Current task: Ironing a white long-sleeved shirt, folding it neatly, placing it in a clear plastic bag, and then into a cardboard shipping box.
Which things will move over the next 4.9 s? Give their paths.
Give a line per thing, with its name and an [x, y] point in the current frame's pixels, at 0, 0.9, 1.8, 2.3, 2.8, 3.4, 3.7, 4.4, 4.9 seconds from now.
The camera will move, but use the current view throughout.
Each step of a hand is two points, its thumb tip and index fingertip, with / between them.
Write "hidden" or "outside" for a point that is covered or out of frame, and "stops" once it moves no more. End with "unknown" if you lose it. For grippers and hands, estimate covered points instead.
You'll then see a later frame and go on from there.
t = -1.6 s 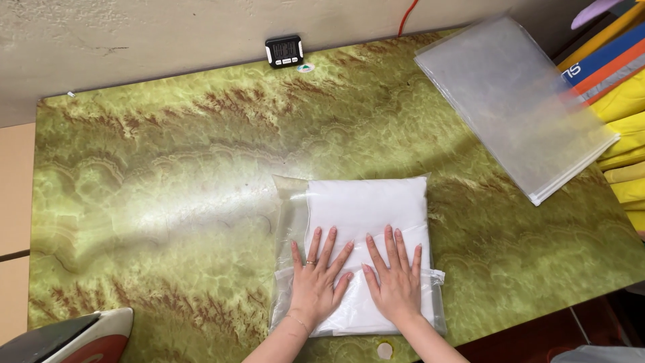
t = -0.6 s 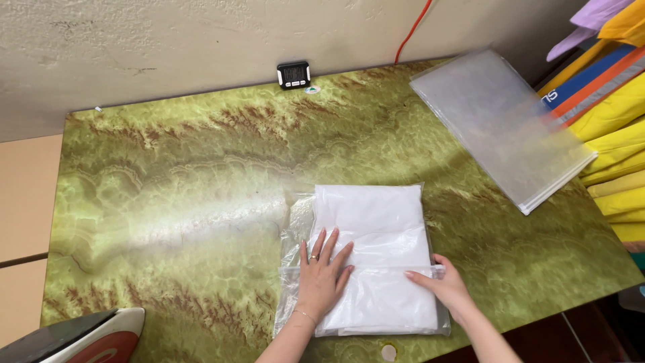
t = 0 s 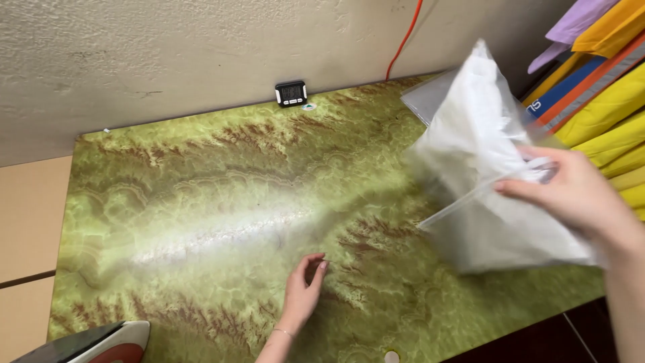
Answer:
folded white shirt in clear plastic bag: [494, 176] [387, 260] [305, 285] [285, 252] stops
brown cardboard shipping box: [31, 219] [31, 219] [31, 219] [31, 219] [31, 219] [31, 219] [31, 219] [50, 214] [7, 223]
left hand: [326, 264]/[326, 256] [330, 240]/[319, 237] [231, 338]/[222, 336] outside outside outside outside outside outside
right hand: [494, 188]/[503, 155] [458, 274]/[466, 273] [356, 267]/[364, 240] [242, 329]/[235, 313] outside outside outside [22, 325]/[43, 309] outside/[15, 310]

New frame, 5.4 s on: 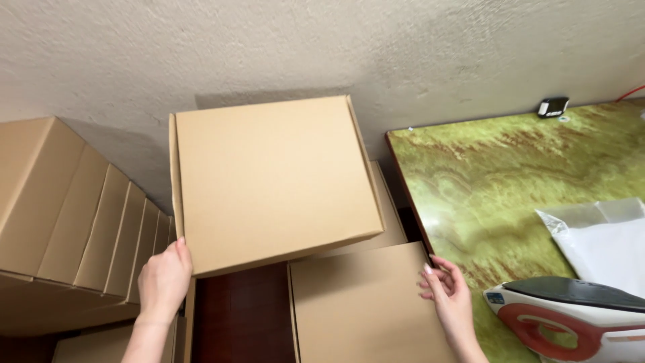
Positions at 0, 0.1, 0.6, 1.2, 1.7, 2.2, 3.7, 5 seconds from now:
brown cardboard shipping box: [274, 184] [287, 173] [612, 146] outside outside outside outside outside
left hand: [179, 242]/[185, 263] [181, 245]/[189, 261] [355, 194]/[352, 186] outside outside outside outside outside
right hand: [427, 270]/[432, 260] [439, 262]/[445, 246] outside outside outside outside outside outside

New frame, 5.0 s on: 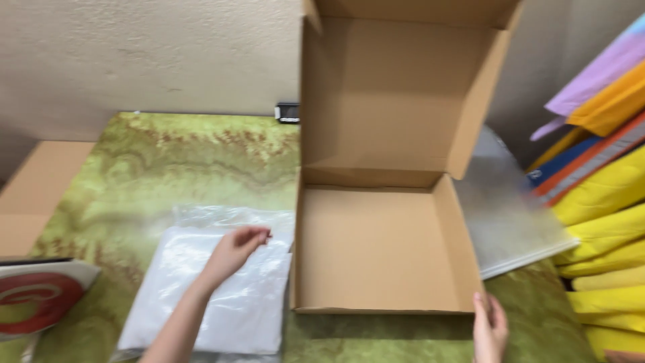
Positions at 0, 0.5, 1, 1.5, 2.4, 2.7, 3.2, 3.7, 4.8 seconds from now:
folded white shirt in clear plastic bag: [214, 287] [214, 287] [199, 293] [175, 304] [384, 240] [391, 241] [400, 241] [400, 241] hidden
brown cardboard shipping box: [383, 227] [382, 225] [382, 225] [382, 225] [382, 225] [382, 225] [380, 221] [363, 221] [357, 248]
left hand: [264, 236]/[269, 231] [132, 327]/[136, 315] [142, 306]/[156, 303] outside/[135, 336] [325, 251]/[324, 245] [326, 243]/[310, 220] [319, 106]/[302, 90] [241, 207]/[264, 199] [269, 316]/[266, 310]
right hand: [478, 297]/[486, 296] [276, 338]/[302, 312] [251, 301]/[261, 308] [233, 320]/[241, 303] [422, 256]/[431, 246] [427, 259]/[449, 236] [463, 289]/[471, 274] [447, 267]/[450, 253] [449, 296]/[447, 288]

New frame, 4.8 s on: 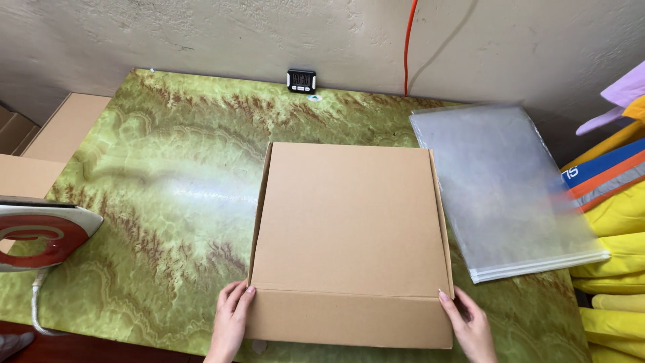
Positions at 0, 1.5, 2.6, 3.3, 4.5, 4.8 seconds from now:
brown cardboard shipping box: [351, 234] [340, 173] [342, 219] [326, 188] outside outside
left hand: [250, 289]/[251, 282] [168, 107]/[203, 90] [222, 283]/[225, 244] [230, 232]/[235, 229] unknown
right hand: [442, 297]/[442, 287] [483, 158]/[494, 137] [486, 276]/[509, 247] [419, 238]/[416, 233] outside outside

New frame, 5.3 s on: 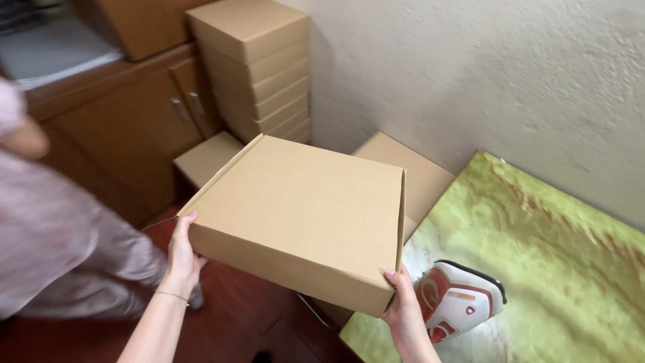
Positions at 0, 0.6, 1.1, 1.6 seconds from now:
brown cardboard shipping box: [302, 217] [324, 204] [331, 210] [334, 216]
left hand: [194, 215]/[200, 214] [253, 186]/[257, 187] [257, 194]/[261, 200] [264, 198]/[264, 205]
right hand: [389, 273]/[381, 254] [367, 274]/[376, 269] [374, 290]/[380, 289] [378, 292]/[387, 286]

